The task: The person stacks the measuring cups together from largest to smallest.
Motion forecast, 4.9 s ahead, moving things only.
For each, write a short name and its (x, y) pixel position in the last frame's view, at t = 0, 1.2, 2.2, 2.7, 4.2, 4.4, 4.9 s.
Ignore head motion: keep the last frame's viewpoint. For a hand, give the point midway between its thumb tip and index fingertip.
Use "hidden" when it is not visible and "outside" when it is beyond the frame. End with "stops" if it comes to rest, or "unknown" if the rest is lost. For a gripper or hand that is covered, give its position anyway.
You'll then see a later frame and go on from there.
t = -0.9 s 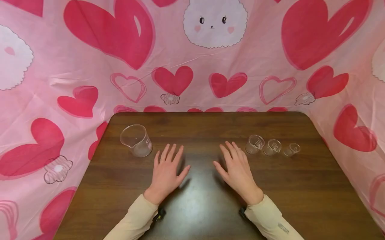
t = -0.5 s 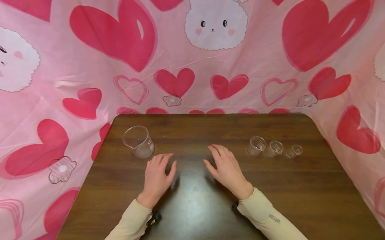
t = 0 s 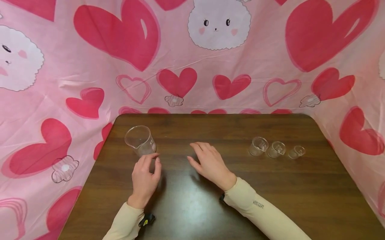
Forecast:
large clear measuring cup: (141, 141) (141, 141) (142, 143) (149, 144) (179, 152) (184, 154) (193, 156)
left hand: (156, 158) (121, 141) (127, 141) (134, 142) (168, 152) (173, 153) (183, 157)
right hand: (189, 153) (150, 144) (145, 143) (151, 144) (185, 150) (189, 151) (199, 155)

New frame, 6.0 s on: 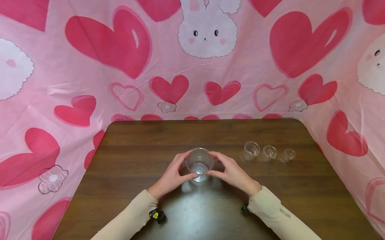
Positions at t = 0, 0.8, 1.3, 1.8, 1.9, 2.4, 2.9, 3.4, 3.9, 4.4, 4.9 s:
left hand: (196, 165) (201, 167) stops
right hand: (207, 165) (211, 168) (212, 169) (220, 167) (223, 167) (235, 163) (247, 156) (256, 153) (255, 149) (254, 151) (253, 153)

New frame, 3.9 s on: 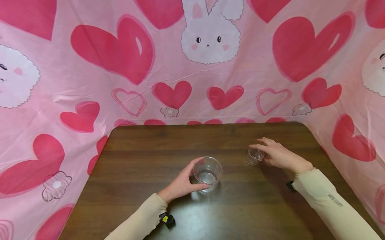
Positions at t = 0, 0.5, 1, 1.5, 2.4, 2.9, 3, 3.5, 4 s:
medium clear measuring cup: (254, 156) (255, 156) (255, 157) (250, 160) (238, 159) (230, 160) (228, 160) (220, 160) (213, 162)
right hand: (259, 154) (258, 155) (257, 158) (252, 160) (241, 156) (233, 157) (231, 157) (222, 159) (216, 162)

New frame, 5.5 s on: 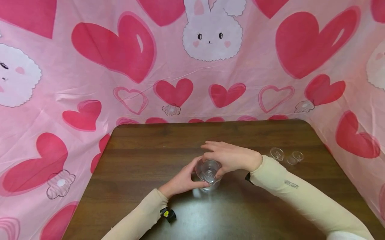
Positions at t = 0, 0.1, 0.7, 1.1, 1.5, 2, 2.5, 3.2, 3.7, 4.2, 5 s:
right hand: (212, 173) (211, 173) (209, 174) (208, 175) (208, 175) (209, 173) (209, 171) (219, 167) (232, 161) (245, 157) (266, 156)

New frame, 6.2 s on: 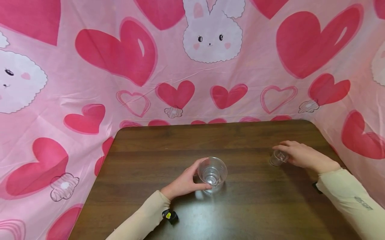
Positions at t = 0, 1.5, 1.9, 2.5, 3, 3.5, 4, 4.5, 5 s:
small clear measuring cup: (278, 157) (272, 159) (267, 160) (258, 162) (252, 162) (246, 162) (238, 161) (230, 161) (220, 161)
right hand: (283, 156) (277, 160) (271, 160) (262, 162) (256, 161) (250, 160) (242, 158) (234, 159) (224, 160)

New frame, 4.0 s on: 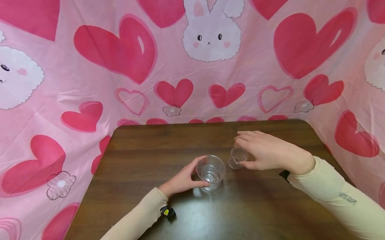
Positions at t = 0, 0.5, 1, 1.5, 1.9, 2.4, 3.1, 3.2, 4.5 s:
small clear measuring cup: (238, 158) (230, 158) (220, 158) (215, 161) (212, 163) (211, 167) (210, 170) (210, 170) (209, 173)
right hand: (240, 156) (233, 156) (223, 158) (216, 162) (214, 165) (212, 167) (210, 172) stops

